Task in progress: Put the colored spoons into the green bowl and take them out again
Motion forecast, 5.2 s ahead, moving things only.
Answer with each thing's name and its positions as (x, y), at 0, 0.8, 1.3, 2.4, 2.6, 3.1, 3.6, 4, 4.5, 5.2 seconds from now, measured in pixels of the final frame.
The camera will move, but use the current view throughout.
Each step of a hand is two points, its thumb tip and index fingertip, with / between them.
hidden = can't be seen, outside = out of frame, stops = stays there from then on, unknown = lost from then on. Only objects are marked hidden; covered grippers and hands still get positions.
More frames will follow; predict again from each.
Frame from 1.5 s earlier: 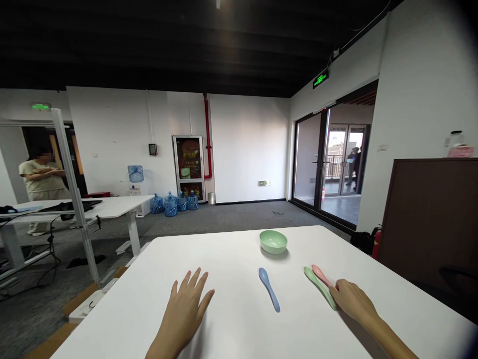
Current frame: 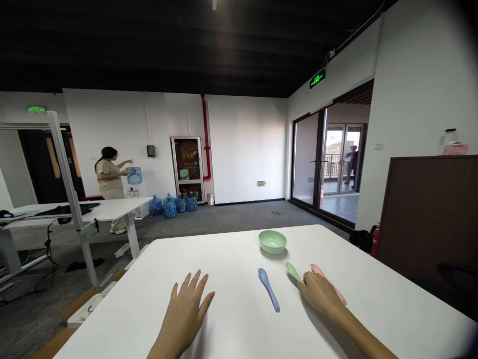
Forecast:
pink spoon: (329, 283) (329, 283) (329, 283) (329, 283) (329, 283) (329, 283) (329, 283) (329, 283) (328, 281) (281, 240)
right hand: (300, 281)/(307, 294) (302, 287)/(304, 296) (296, 271)/(300, 275) (294, 274)/(297, 258) (293, 274)/(297, 259) (293, 276)/(296, 259) (303, 265)/(304, 258) (320, 267)/(332, 286) (335, 284)/(333, 293) (281, 239)/(285, 243)

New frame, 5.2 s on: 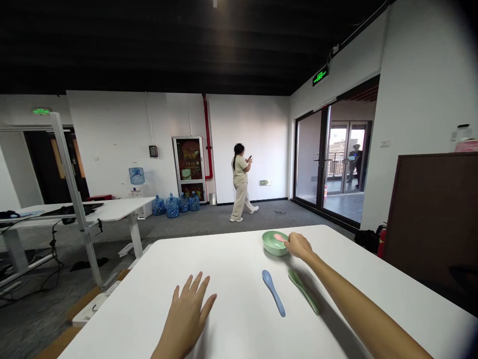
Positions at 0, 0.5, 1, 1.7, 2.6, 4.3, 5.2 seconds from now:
pink spoon: (285, 241) (280, 245) (281, 245) (283, 247) (283, 247) hidden (283, 276)
right hand: (285, 240)/(290, 245) (276, 243)/(284, 242) (280, 242)/(285, 244) (299, 264)/(303, 253) (301, 277)/(304, 264) unknown

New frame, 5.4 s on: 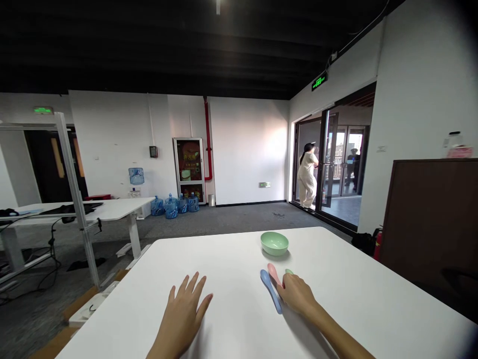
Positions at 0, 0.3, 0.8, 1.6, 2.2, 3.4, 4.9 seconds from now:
blue spoon: (271, 290) (271, 290) (271, 290) (271, 290) (268, 286) (315, 281) (322, 286)
right hand: (277, 280)/(284, 294) (284, 286)/(285, 298) (280, 284)/(283, 300) (279, 276)/(282, 297) (277, 292)/(271, 284) (322, 282)/(321, 286) (279, 275)/(284, 258)

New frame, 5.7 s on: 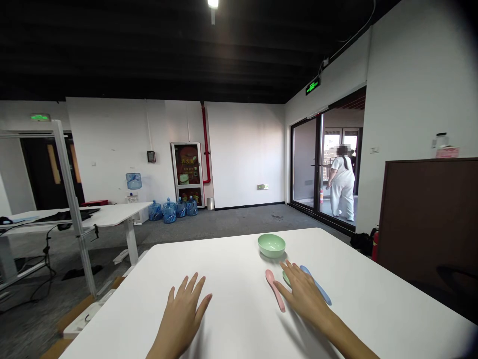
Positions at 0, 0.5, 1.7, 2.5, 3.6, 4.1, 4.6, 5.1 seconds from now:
pink spoon: (276, 290) (276, 290) (273, 285) (273, 285) (271, 244) (272, 246) (273, 249) (274, 252)
right hand: (277, 280)/(281, 265) (277, 281)/(281, 265) (275, 283)/(279, 300) (279, 283)/(278, 292) (269, 242)/(274, 244) (271, 248)/(272, 245) unknown

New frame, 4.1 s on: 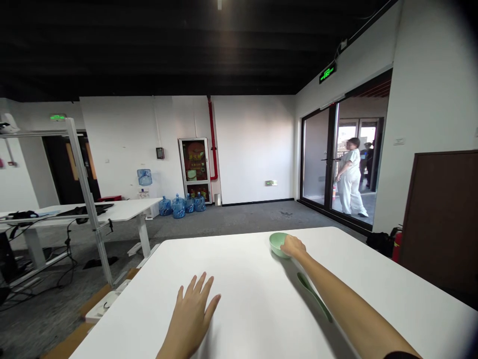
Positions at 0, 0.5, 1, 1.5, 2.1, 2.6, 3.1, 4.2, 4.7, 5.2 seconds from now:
pink spoon: (285, 246) (287, 249) (289, 252) (289, 252) (289, 252) (289, 252) (289, 252) hidden (293, 246) (303, 286)

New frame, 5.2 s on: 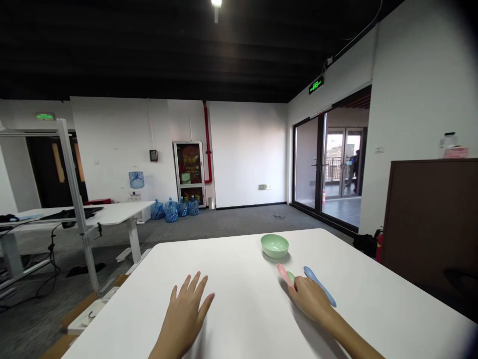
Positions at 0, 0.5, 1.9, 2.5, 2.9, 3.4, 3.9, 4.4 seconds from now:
green spoon: (292, 278) (292, 278) (278, 278) (265, 293) (265, 293) (267, 297) stops
right hand: (291, 283)/(297, 298) (298, 295)/(296, 305) (280, 278)/(283, 285) (270, 293)/(267, 295) (266, 292)/(267, 298) (273, 267)/(276, 257) (289, 272)/(292, 258) (288, 274)/(291, 261)

